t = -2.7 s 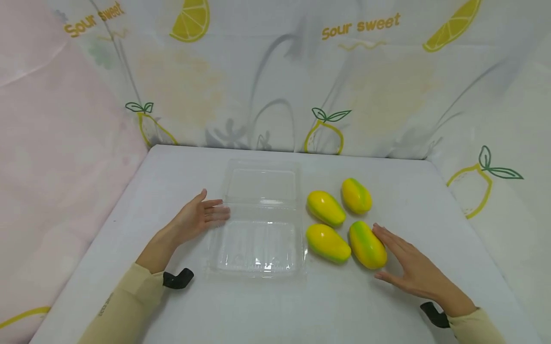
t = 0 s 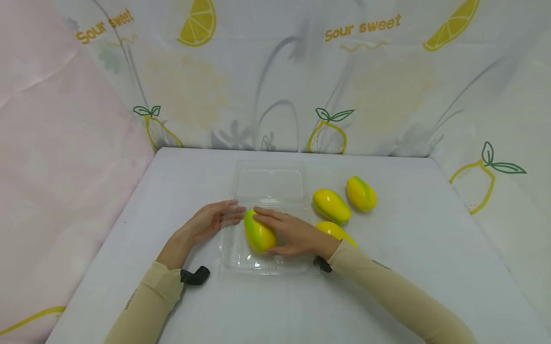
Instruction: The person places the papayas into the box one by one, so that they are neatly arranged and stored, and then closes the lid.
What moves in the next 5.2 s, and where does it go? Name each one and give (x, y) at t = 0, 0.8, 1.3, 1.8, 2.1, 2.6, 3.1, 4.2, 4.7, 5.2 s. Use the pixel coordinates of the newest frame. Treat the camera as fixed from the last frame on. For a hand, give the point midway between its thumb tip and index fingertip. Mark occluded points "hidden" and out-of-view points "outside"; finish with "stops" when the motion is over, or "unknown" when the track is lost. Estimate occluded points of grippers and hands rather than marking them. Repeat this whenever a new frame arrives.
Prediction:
yellow-green papaya: (361, 194) (361, 194) (361, 194) (361, 194) (361, 194) (364, 193) (364, 201) (326, 192) (298, 217) (291, 233)
right hand: (255, 234) (249, 232) (261, 226) (339, 222) (356, 203) (363, 194) (361, 198) (325, 197) (297, 223) (289, 237)

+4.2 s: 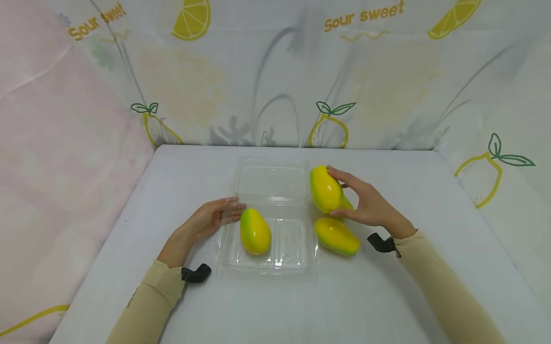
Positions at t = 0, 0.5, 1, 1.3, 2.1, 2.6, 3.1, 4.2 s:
yellow-green papaya: (326, 189) (298, 214) (292, 230) (289, 232) (294, 235) stops
right hand: (326, 194) (297, 221) (290, 235) (287, 239) (295, 237) (340, 240) (338, 242) (341, 238)

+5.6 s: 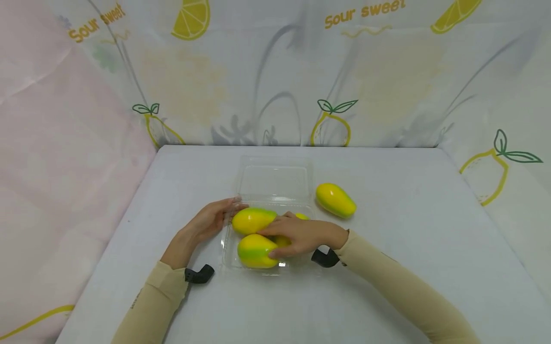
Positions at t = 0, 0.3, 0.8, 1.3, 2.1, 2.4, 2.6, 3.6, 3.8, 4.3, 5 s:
yellow-green papaya: (336, 200) (336, 200) (336, 200) (336, 200) (330, 203) (331, 200) (319, 215) (283, 254) (277, 260) (283, 254) (286, 256)
right hand: (258, 246) (257, 246) (277, 230) (339, 205) (332, 204) (329, 203) (319, 214) (289, 245) (284, 255) (277, 257) (278, 258)

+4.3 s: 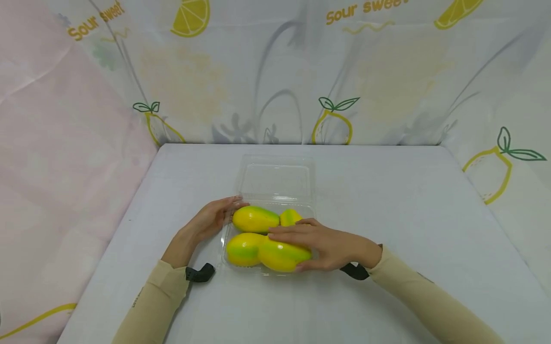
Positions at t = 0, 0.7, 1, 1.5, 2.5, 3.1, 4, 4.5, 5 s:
clear plastic clamshell box: (273, 220) (273, 219) (272, 220) (272, 220) (276, 219) (279, 213) (278, 230) (280, 230) (281, 225)
yellow-green papaya: (284, 253) (289, 257) (289, 258) (291, 254) (299, 245) stops
right hand: (278, 256) (279, 257) (279, 256) (279, 251) (310, 204) (316, 200) (319, 209) (321, 212) (322, 215)

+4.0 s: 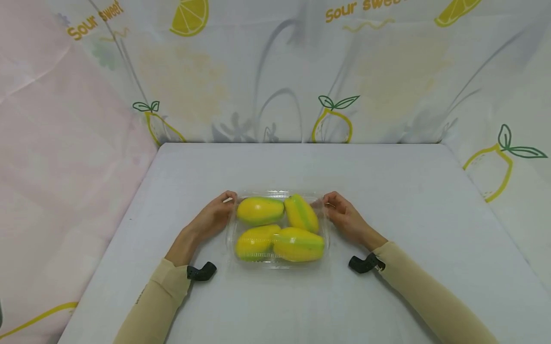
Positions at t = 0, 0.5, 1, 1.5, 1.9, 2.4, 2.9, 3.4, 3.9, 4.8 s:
clear plastic clamshell box: (278, 228) (280, 229) (281, 224) (282, 224) (283, 220) (284, 216) (286, 211) (287, 209) stops
left hand: (230, 203) (235, 207) (233, 206) (235, 211) (234, 213) (236, 217) (236, 220) (236, 221) (238, 218) (238, 216)
right hand: (319, 207) (321, 211) (322, 213) (324, 217) (324, 239) (323, 242) (325, 246) (326, 247) (330, 243) (335, 242)

